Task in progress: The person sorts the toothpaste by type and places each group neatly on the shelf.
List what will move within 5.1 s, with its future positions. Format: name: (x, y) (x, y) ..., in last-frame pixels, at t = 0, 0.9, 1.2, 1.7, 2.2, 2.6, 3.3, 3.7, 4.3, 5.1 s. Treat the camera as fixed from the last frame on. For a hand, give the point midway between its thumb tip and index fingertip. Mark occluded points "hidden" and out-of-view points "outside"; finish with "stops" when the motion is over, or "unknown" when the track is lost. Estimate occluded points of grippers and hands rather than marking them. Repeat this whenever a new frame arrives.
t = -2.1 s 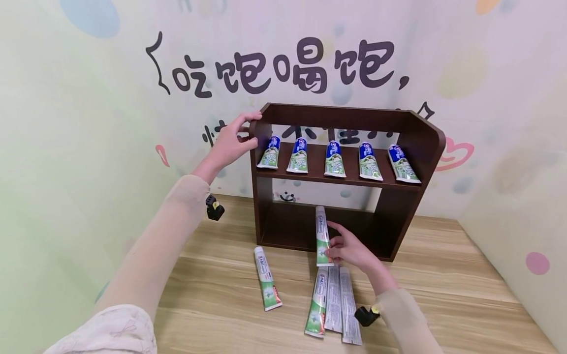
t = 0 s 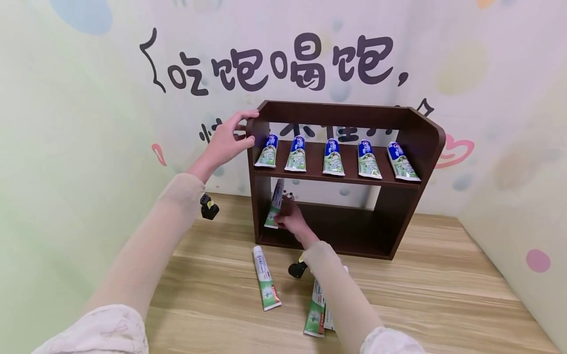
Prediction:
green and white toothpaste tube: (276, 204) (269, 214) (269, 217) (269, 218) (268, 223) stops
right hand: (278, 206) (273, 219) (272, 220) (271, 224) (270, 228) stops

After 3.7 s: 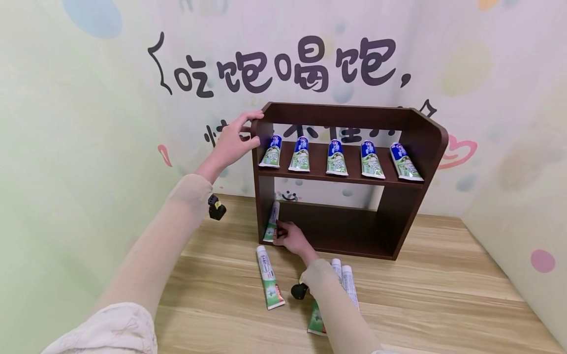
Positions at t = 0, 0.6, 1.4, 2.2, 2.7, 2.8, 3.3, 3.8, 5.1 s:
right hand: (274, 230) (274, 230) (274, 231) (272, 238) (269, 249) (269, 252) (264, 268) (262, 271) (268, 272)

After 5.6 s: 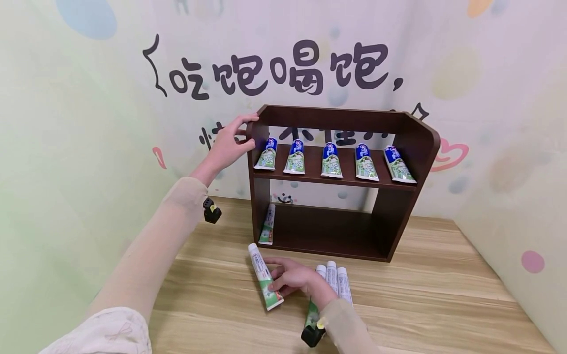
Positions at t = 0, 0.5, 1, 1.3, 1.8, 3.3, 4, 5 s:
green and white toothpaste tube: (264, 277) (269, 265) (275, 255) (278, 248) (283, 238) (289, 224) stops
right hand: (265, 274) (271, 265) (276, 254) (279, 248) (284, 238) (291, 223) (288, 228) (288, 231)

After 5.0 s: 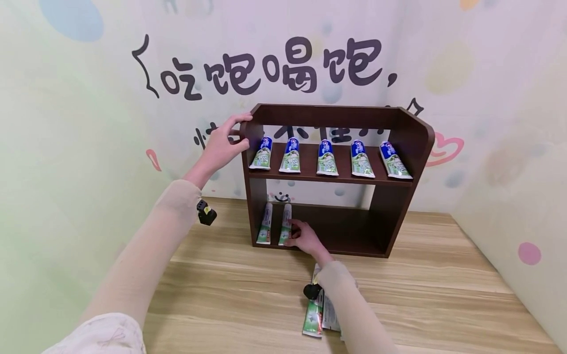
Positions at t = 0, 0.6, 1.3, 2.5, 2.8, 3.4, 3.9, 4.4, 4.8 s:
right hand: (285, 231) (285, 231) (286, 231) (286, 231) (287, 229) (294, 228) (310, 239) (324, 258) (331, 272)

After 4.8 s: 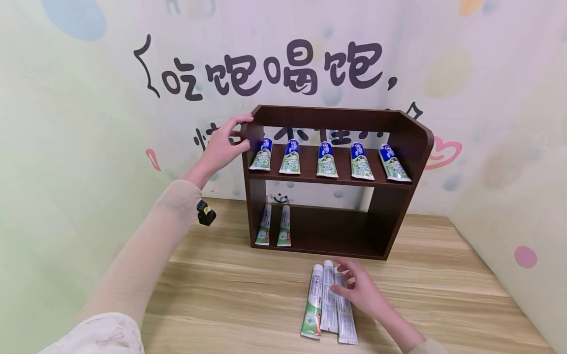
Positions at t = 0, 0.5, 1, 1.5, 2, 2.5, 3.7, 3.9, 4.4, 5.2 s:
green and white toothpaste tube: (345, 307) (344, 307) (349, 307) (355, 306) (363, 308) (360, 308) (354, 295) (351, 288) (341, 262) (324, 235)
right hand: (330, 273) (332, 283) (339, 286) (350, 285) (354, 292) (352, 294) (351, 282) (348, 276) (340, 254) (327, 230)

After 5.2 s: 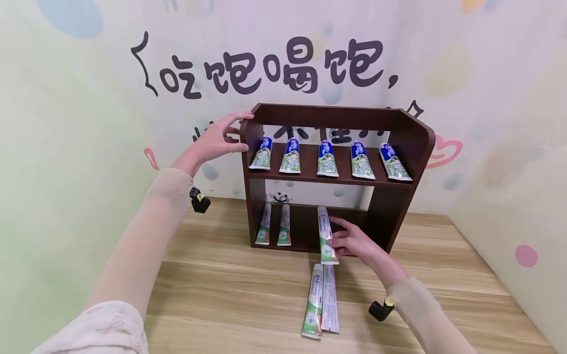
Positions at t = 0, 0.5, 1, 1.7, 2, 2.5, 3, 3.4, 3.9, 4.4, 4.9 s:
green and white toothpaste tube: (326, 236) (320, 227) (314, 220) (311, 214) (310, 212) (310, 215) (307, 218) (307, 221) (308, 225) stops
right hand: (328, 230) (323, 222) (316, 216) (313, 210) (313, 209) (312, 211) (310, 214) (310, 217) (310, 219) (306, 224) (306, 225)

